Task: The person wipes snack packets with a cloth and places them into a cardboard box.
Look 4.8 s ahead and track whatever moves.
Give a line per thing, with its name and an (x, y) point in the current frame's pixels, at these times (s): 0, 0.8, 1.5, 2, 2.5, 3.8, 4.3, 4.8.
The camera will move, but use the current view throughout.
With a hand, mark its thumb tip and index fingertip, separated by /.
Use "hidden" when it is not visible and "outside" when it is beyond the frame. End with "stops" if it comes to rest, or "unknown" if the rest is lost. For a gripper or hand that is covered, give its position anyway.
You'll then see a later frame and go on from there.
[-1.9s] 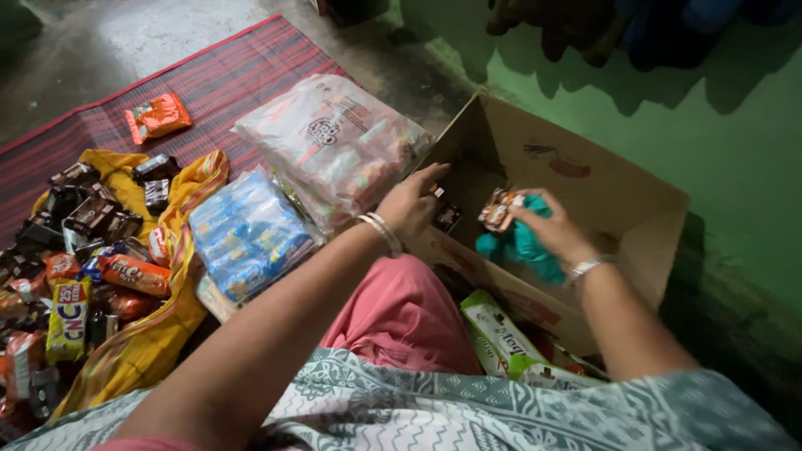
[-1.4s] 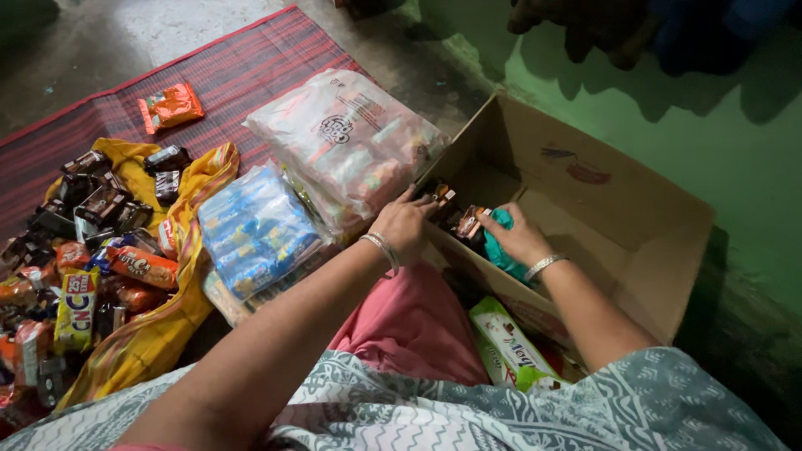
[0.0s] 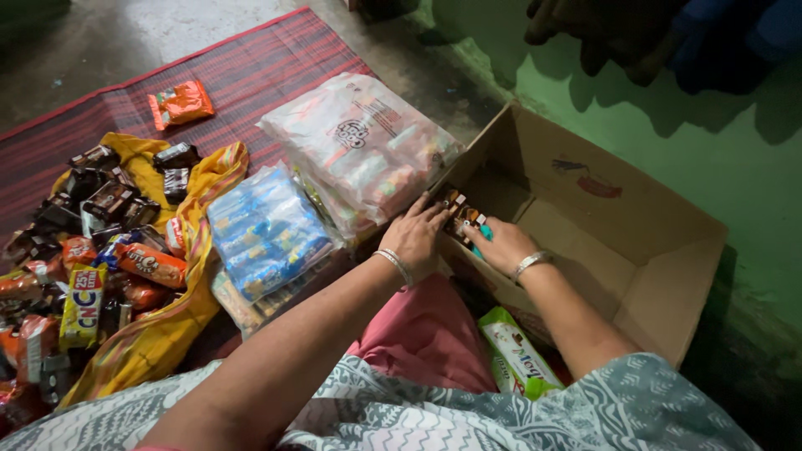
teal cloth: (480, 238) (395, 255) (296, 239) (305, 228) (297, 225) (214, 397) (189, 352) (171, 297)
dark brown biscuit packet: (467, 222) hidden hidden hidden hidden (476, 239) stops
dark brown biscuit packet: (175, 184) (175, 184) (175, 184) (170, 179) (164, 175) (75, 343) (100, 337) (81, 361)
left hand: (434, 247)/(447, 206) (380, 266)/(387, 232) (206, 202)/(213, 204) (209, 184)/(208, 165) (165, 175)/(148, 164) (20, 333)/(83, 293) (92, 306)/(92, 276) (121, 326)/(100, 284)

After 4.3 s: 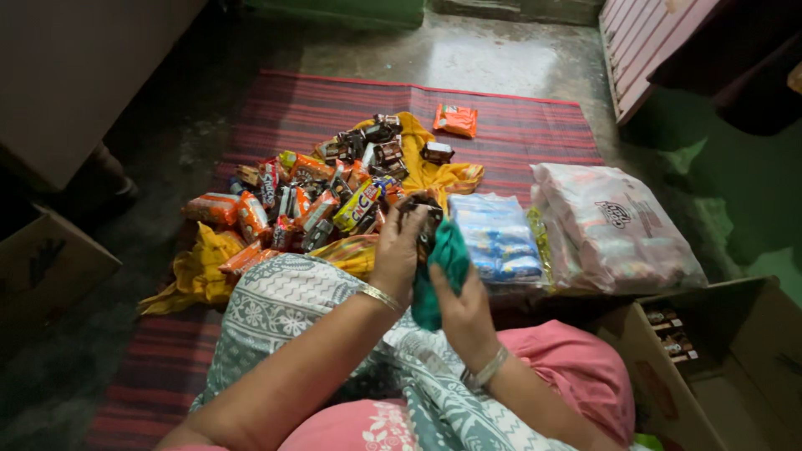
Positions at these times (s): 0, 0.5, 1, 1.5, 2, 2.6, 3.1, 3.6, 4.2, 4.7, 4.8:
teal cloth: (442, 269) (466, 229) (449, 277) (457, 291) (620, 347) (682, 359) (661, 356) (668, 360) (558, 256) (521, 244) (520, 246)
dark brown biscuit packet: (422, 225) (430, 230) (405, 223) (428, 237) (608, 282) (690, 318) (669, 299) (658, 295) (679, 301) stops
left hand: (420, 206)/(422, 191) (444, 226)/(436, 198) (393, 201)/(419, 201) (399, 211)/(419, 217) (599, 303)/(577, 268) (656, 331)/(669, 296) (572, 303)/(591, 293) (539, 308)/(555, 304) (432, 219)/(439, 212) (402, 158)/(394, 145) (398, 160)/(392, 144)
right hand: (441, 268)/(444, 248) (479, 220)/(464, 210) (458, 265)/(444, 257) (453, 275)/(447, 273) (605, 347)/(639, 290) (646, 360)/(710, 327) (652, 310)/(700, 310) (648, 322)/(699, 304) (561, 254)/(582, 234) (492, 268)/(506, 231) (492, 267)/(506, 233)

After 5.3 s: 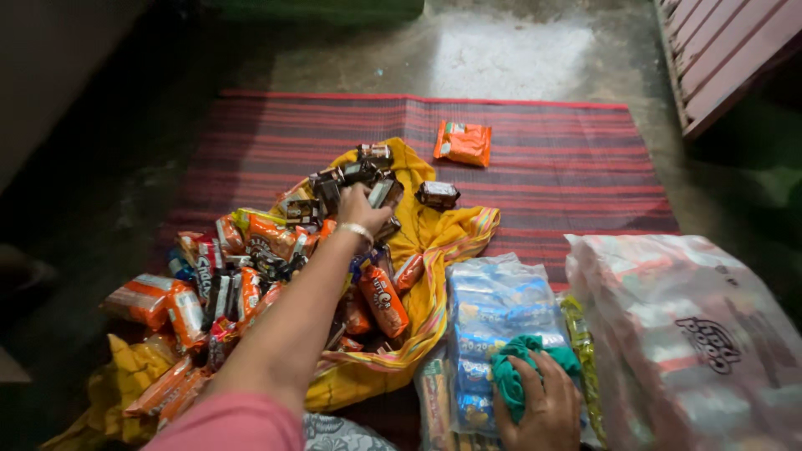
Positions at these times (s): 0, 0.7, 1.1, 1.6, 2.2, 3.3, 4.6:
teal cloth: (526, 370) outside (479, 445) outside outside outside outside
dark brown biscuit packet: (383, 194) (386, 333) outside outside outside outside outside
left hand: (388, 218)/(372, 202) (397, 413)/(435, 389) outside/(444, 418) (295, 411)/(358, 413) outside/(354, 414) outside outside/(493, 450)
right hand: (497, 388)/(514, 357) outside outside/(463, 403) outside outside outside outside

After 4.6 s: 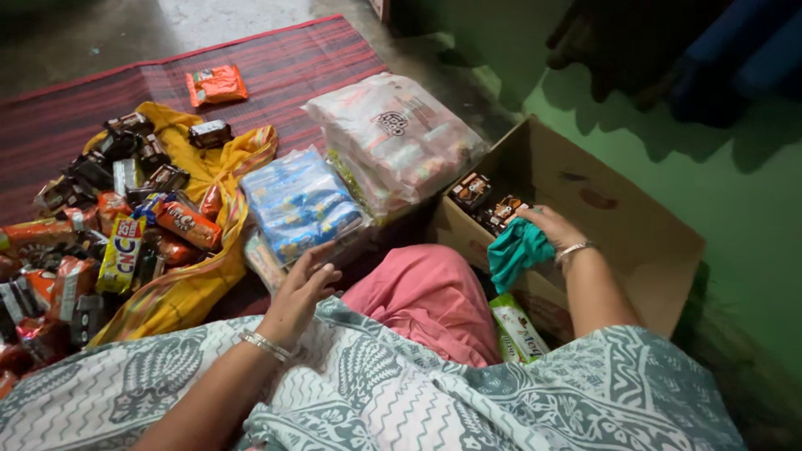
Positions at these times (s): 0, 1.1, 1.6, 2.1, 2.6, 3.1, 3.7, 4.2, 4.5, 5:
teal cloth: (518, 251) hidden (406, 220) (365, 219) (371, 221) (391, 230) (346, 229) (248, 244) (228, 217) (226, 255)
dark brown biscuit packet: (26, 202) (26, 202) (26, 202) (26, 202) (26, 202) (43, 193) outside (108, 296) (91, 309) (56, 338)
left hand: (329, 267)/(332, 245) (296, 279)/(301, 263) (113, 246)/(106, 238) (66, 263)/(66, 257) (152, 235)/(111, 227) (143, 209)/(106, 182) (82, 171)/(93, 180) (199, 237)/(218, 209) (232, 241)/(267, 224) (193, 238)/(242, 213)
right hand: (520, 210)/(516, 219) (464, 190)/(465, 184) (389, 197)/(398, 180) (368, 266)/(353, 209) (374, 245)/(364, 212) (394, 221)/(376, 217) (354, 257)/(340, 219) (249, 278)/(243, 223) (204, 238)/(198, 198) (234, 278)/(215, 236)

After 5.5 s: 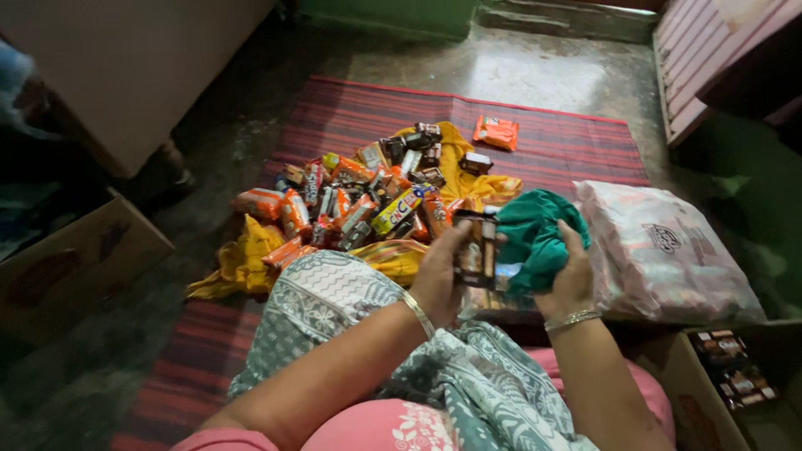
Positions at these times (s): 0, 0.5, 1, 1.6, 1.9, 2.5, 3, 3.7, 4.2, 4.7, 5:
teal cloth: (536, 238) (490, 269) (507, 267) (483, 299) (512, 295) (614, 374) (691, 363) (662, 353) (660, 330) (546, 275) (528, 273)
dark brown biscuit packet: (475, 248) (482, 241) (481, 241) (539, 279) (564, 285) outside outside (638, 421) hidden hidden hidden
left hand: (467, 227)/(485, 229) (461, 227)/(464, 211) (482, 235)/(474, 213) (461, 233)/(493, 241) (486, 247)/(517, 262) (651, 303)/(662, 323) (727, 352)/(748, 341) (689, 343)/(702, 332) (680, 307)/(678, 277) (531, 249)/(545, 243) (478, 179)/(469, 168)
right hand: (558, 220)/(534, 211) (484, 260)/(472, 258) (481, 286)/(499, 251) (500, 282)/(480, 269) (513, 291)/(533, 264) (740, 355)/(742, 329) outside (608, 443)/outside (767, 365)/outside (538, 281)/(559, 257) (520, 285)/(529, 260)

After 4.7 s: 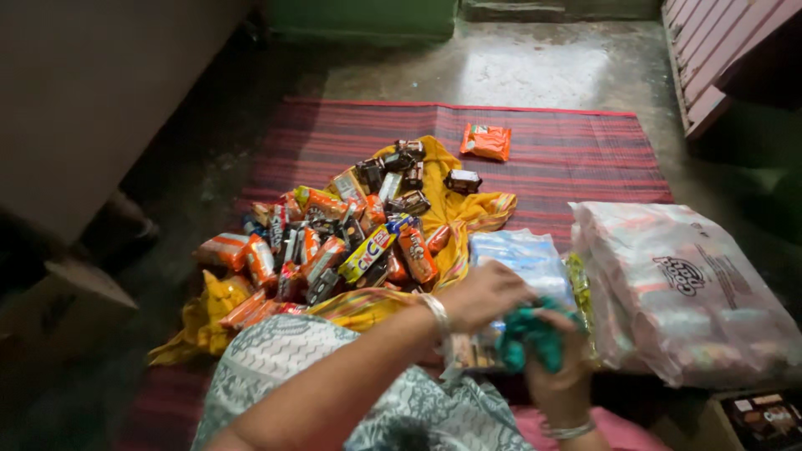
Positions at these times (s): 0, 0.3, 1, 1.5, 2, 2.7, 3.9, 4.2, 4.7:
teal cloth: (535, 333) (518, 321) (515, 337) (517, 306) (446, 358) (501, 317) (434, 372) (443, 380) (468, 393)
dark brown biscuit packet: (462, 180) (462, 180) (466, 197) (442, 226) (415, 317) (423, 363) (410, 318) (385, 315) (428, 378)
left hand: (518, 295)/(535, 286) (462, 202)/(451, 189) (460, 195)/(462, 184) (432, 213)/(448, 215) (402, 294)/(434, 285) (423, 337)/(432, 320) (417, 311)/(422, 297) (370, 275)/(402, 276) (425, 330)/(448, 331)
right hand: (526, 339)/(549, 310) (511, 335)/(518, 307) (509, 351)/(517, 329) (507, 328)/(512, 292) (448, 374)/(462, 345) (526, 297)/(487, 288) (435, 371)/(430, 336) (440, 382)/(428, 355) (451, 366)/(438, 351)

